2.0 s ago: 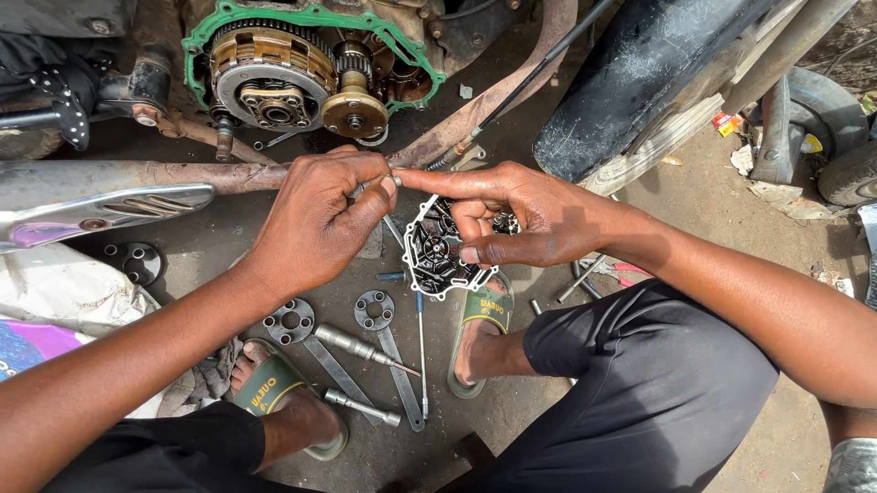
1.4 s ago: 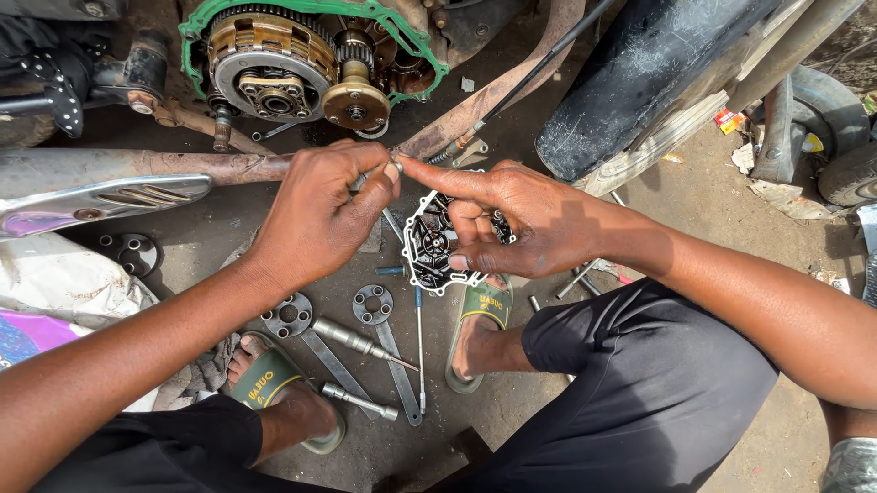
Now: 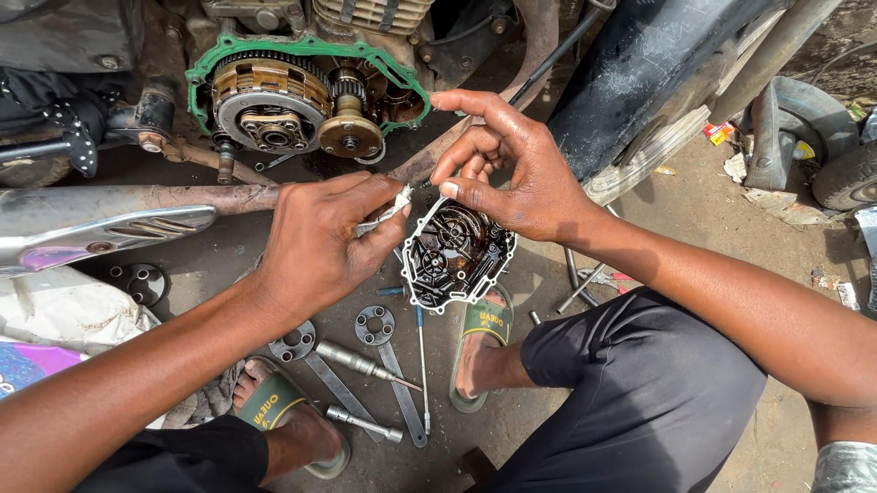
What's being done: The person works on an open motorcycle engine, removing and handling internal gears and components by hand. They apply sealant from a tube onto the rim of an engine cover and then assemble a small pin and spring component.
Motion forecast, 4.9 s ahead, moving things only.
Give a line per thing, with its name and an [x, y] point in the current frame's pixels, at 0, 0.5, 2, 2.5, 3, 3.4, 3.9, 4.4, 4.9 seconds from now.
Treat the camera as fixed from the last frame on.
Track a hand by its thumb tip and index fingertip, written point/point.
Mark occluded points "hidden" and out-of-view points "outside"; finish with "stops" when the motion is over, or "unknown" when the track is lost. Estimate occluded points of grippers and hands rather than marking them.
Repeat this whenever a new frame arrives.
small crumpled sealant tube: [392, 208] [397, 220] [410, 209] [416, 190] [429, 188] [435, 205] [407, 152] [426, 183] [421, 201]
left hand: [400, 216]/[395, 198] [405, 228]/[393, 212] [402, 221]/[376, 229] [416, 207]/[393, 206] [399, 225]/[405, 200] [403, 239]/[416, 223] [415, 192]/[394, 184] [420, 201]/[405, 186] [413, 217]/[405, 202]
right hand: [445, 191]/[436, 99] [444, 194]/[428, 104] [447, 205]/[433, 102] [442, 188]/[444, 87] [439, 189]/[445, 107] [447, 204]/[452, 131] [455, 182]/[459, 115] [450, 172]/[469, 105] [449, 190]/[467, 122]

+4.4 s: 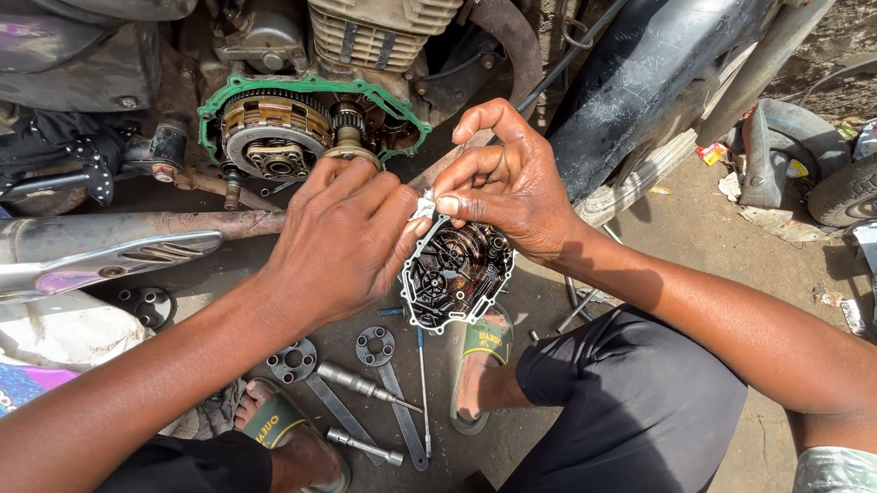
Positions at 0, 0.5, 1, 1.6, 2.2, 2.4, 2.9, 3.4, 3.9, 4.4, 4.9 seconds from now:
small crumpled sealant tube: [423, 208] [417, 225] [403, 215] [390, 208] [377, 204] [403, 195] [394, 203] [396, 203] [405, 188] [411, 199] [410, 202]
left hand: [418, 225]/[404, 212] [410, 240]/[403, 226] [400, 231]/[377, 231] [391, 220]/[379, 216] [409, 198]/[399, 205] [403, 199]/[392, 209] [403, 210]/[386, 214] [398, 206]/[380, 218] [406, 197]/[398, 197] [407, 210]/[394, 210] [410, 206]/[389, 218]
right hand: [445, 198]/[462, 138] [444, 214]/[459, 153] [447, 223]/[460, 160] [447, 221]/[418, 188] [440, 222]/[412, 187] [447, 214]/[416, 181] [448, 224]/[415, 185] [445, 230]/[409, 190] [451, 212]/[419, 172] [449, 219]/[417, 184] [454, 231]/[416, 187]

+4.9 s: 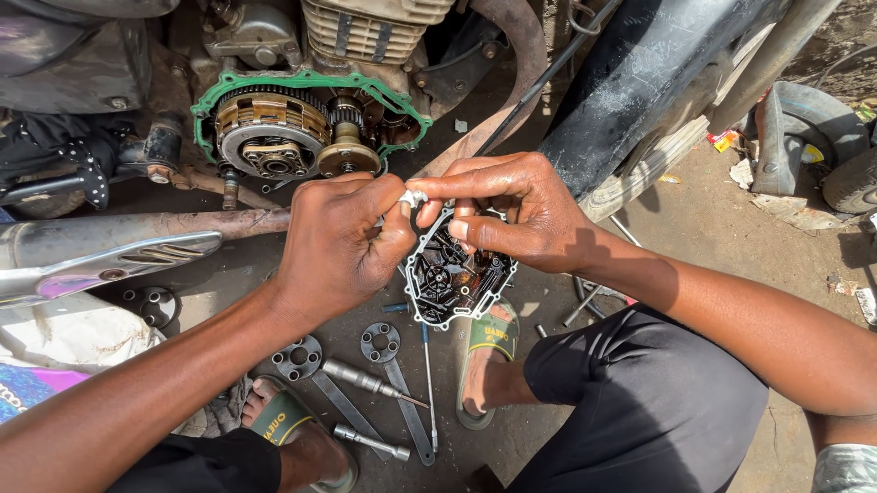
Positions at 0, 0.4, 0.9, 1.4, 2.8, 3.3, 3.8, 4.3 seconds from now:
small crumpled sealant tube: [410, 200] [406, 195] [406, 242] [402, 257] [406, 264] [406, 259] [394, 261] [395, 260]
left hand: [410, 204]/[389, 217] [403, 201]/[388, 211] [405, 249]/[394, 255] [405, 265]/[397, 276] [414, 274]/[395, 279] [408, 272]/[393, 277] stops
right hand: [455, 230]/[416, 185] [452, 230]/[411, 177] [540, 240]/[507, 221] [527, 282]/[527, 257] [518, 308]/[512, 265] [521, 294]/[515, 259] [520, 278]/[518, 247] [519, 280]/[517, 256]

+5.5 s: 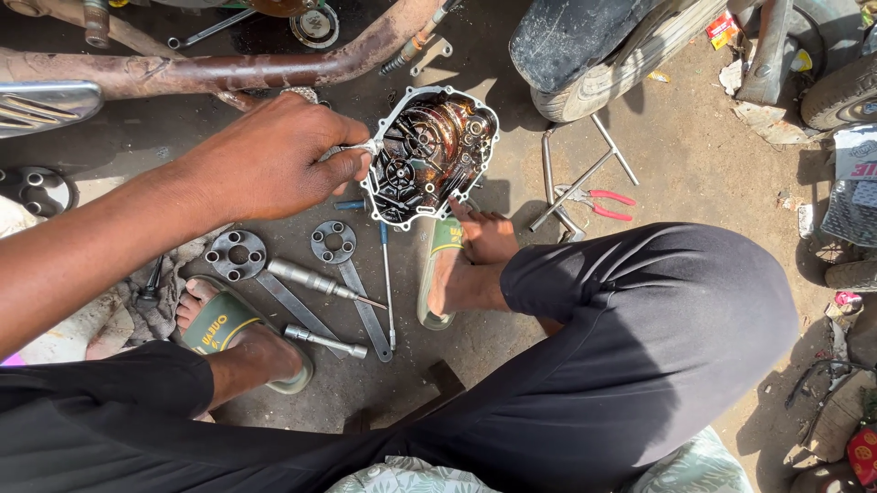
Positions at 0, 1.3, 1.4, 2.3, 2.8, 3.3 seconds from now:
small crumpled sealant tube: [359, 148] outside outside [81, 360] outside hidden
right hand: [460, 235]/[454, 199] [453, 215]/[434, 189] [452, 211]/[434, 186] [432, 198]/[416, 177] [503, 160]/[495, 134] outside

